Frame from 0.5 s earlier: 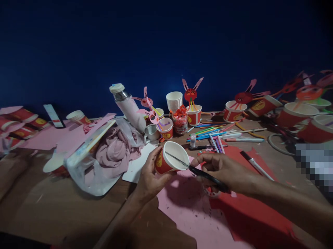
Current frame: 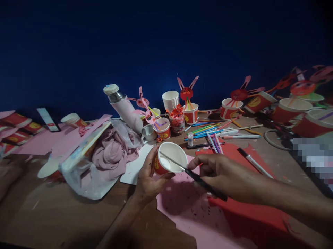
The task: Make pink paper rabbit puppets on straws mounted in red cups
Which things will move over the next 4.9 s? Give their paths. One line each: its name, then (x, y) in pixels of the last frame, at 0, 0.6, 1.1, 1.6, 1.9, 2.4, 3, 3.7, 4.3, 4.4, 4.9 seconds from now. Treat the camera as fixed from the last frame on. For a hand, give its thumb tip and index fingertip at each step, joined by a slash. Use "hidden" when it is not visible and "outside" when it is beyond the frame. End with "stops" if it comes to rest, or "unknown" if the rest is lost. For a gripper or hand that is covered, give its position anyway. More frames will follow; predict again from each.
red paper cup with punched holes: (170, 159) (171, 160) (174, 164) (174, 161) (171, 161) (167, 157) (176, 168) (193, 185) (190, 187) (187, 181) (166, 161)
black-handled scissors: (190, 173) (196, 167) (192, 175) (194, 169) (195, 167) (217, 160) (199, 157) (198, 158) (180, 157) (180, 149) (201, 179)
left hand: (173, 172)/(158, 146) (174, 173)/(160, 148) (176, 175)/(162, 150) (176, 174)/(164, 149) (175, 173)/(158, 146) (171, 171)/(157, 147) (181, 180)/(157, 151) (169, 184)/(172, 157) (182, 186)/(190, 168) (179, 184)/(185, 163) (159, 164)/(164, 151)
right hand: (194, 181)/(190, 175) (198, 174)/(195, 170) (200, 182)/(193, 177) (204, 178)/(196, 175) (197, 172)/(196, 174) (233, 167)/(216, 159) (197, 166)/(197, 151) (208, 169)/(197, 151) (195, 165)/(179, 151) (195, 159)/(180, 146) (204, 190)/(193, 180)

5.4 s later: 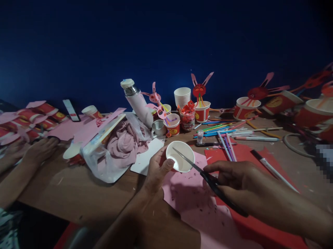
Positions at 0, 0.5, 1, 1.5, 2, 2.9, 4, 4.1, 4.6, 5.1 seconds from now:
red paper cup with punched holes: (180, 157) (181, 157) (180, 156) (181, 155) (180, 156) (176, 154) (173, 153) stops
black-handled scissors: (205, 176) (205, 173) (198, 171) (199, 170) (196, 171) (194, 169) (189, 169) (187, 169) stops
left hand: (173, 159)/(175, 146) (174, 160)/(177, 145) (178, 157)/(175, 143) (175, 155)/(176, 144) (177, 155)/(175, 144) (173, 154)/(171, 144) (171, 153)/(169, 144) (171, 153)/(170, 144) (169, 153)/(168, 144) (169, 154)/(167, 142)
right hand: (210, 189)/(198, 177) (210, 184)/(199, 172) (213, 179)/(206, 181) (214, 182)/(209, 185) (209, 182)/(202, 180) (195, 177)/(190, 172) (191, 177)/(184, 170) (195, 179)/(187, 175) (191, 175)/(186, 172) (193, 179)/(187, 176)

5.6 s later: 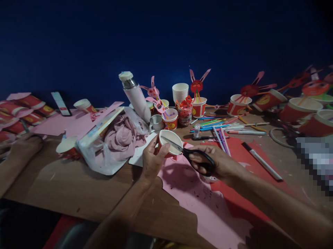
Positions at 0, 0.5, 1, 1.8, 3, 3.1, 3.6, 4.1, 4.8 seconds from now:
red paper cup with punched holes: (171, 143) (170, 143) (171, 143) (172, 143) (173, 144) (172, 144) (173, 144) (177, 145) (169, 144)
black-handled scissors: (186, 152) (182, 156) (185, 155) (186, 156) (185, 152) (184, 154) (188, 149) (191, 148) (217, 141)
left hand: (167, 143)/(165, 133) (169, 143)/(165, 133) (169, 144)/(165, 133) (170, 144)/(167, 132) (170, 144)/(166, 132) (170, 144)/(166, 132) (167, 144)/(163, 130) (172, 143)/(171, 133) (157, 136)/(164, 132)
right hand: (188, 155)/(189, 158) (193, 163)/(185, 162) (193, 164)/(186, 163) (192, 164)/(185, 162) (201, 161)/(190, 159) (195, 159)/(186, 157) (192, 150)/(196, 158) (209, 161)/(195, 153) (224, 149)/(213, 139)

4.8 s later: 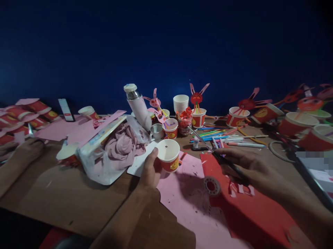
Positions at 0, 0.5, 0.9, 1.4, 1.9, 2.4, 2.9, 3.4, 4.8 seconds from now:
red paper cup with punched holes: (169, 155) (173, 156) (174, 157) (180, 161) (188, 178) (197, 188) (201, 168) (194, 170) (194, 180)
black-handled scissors: (216, 154) (244, 165) (246, 169) (246, 172) (246, 176) (247, 182) stops
taped bundle of straws: (218, 145) (218, 145) (218, 145) (218, 145) (218, 145) (218, 145) (218, 145) (218, 145) (207, 179)
left hand: (157, 146)/(163, 143) (161, 149)/(166, 145) (162, 152)/(168, 148) (168, 157)/(174, 149) (178, 183)/(187, 159) (185, 199)/(194, 165) (194, 184)/(185, 154) (190, 182)/(184, 154) (182, 154)/(188, 153)
right hand: (222, 163)/(212, 152) (252, 175)/(243, 163) (253, 179)/(247, 176) (253, 183)/(249, 186) unknown

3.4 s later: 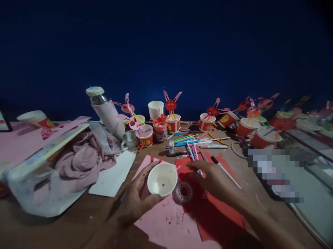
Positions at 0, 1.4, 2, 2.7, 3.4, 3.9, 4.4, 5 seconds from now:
red paper cup with punched holes: (162, 180) (162, 191) (162, 191) (162, 191) (162, 183) (196, 158) stops
taped bundle of straws: (193, 154) (171, 190) (168, 184) (123, 171) (125, 177) (128, 182) stops
left hand: (160, 193)/(156, 162) (149, 165)/(157, 162) (164, 153)/(167, 152) (125, 140)/(124, 144) (133, 156)/(127, 158) (136, 159)/(138, 159) (133, 158)/(135, 157) (131, 158)/(130, 156)
right hand: (193, 173)/(185, 165) (168, 177)/(170, 180) (164, 169)/(166, 172) (190, 153)/(190, 160) (169, 202)/(167, 162) (195, 161)/(200, 139) (185, 169)/(182, 167) (152, 175)/(157, 173)

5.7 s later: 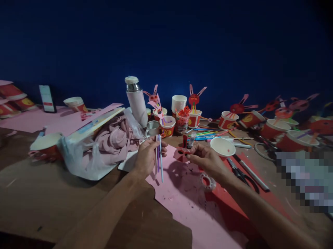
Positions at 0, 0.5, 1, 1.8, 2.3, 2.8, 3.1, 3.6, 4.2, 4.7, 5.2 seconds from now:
taped bundle of straws: (159, 158) (187, 181) (176, 193) (153, 192) (154, 195) (155, 196) (167, 200) (181, 208) (182, 207) (182, 203) (182, 204)
pink paper rabbit face: (182, 154) (205, 164) (187, 178) (162, 175) (163, 173) (165, 174) (179, 185) (193, 191) (192, 191) (188, 182) (190, 183)
red and pink paper rabbit ear: (180, 152) (180, 152) (180, 152) (176, 154) (176, 155) (177, 157) (190, 170) (204, 175) (205, 175) (197, 165) (197, 167)
left hand: (163, 142)/(162, 139) (198, 163)/(198, 159) (194, 173)/(187, 173) (168, 166)/(165, 166) (171, 165)/(167, 164) (173, 166)/(171, 162) (187, 178)/(186, 170) (202, 185)/(198, 179) (201, 183)/(197, 178) (197, 174)/(195, 169) (195, 176)/(197, 172)
right hand: (186, 155)/(190, 155) (209, 163)/(210, 163) (193, 178)/(195, 179) (178, 152)/(178, 147) (178, 153)/(179, 150) (179, 151)/(183, 152) (191, 164)/(197, 163) (205, 168)/(210, 167) (208, 166)/(210, 165) (197, 172)/(198, 179) (194, 175)/(198, 182)

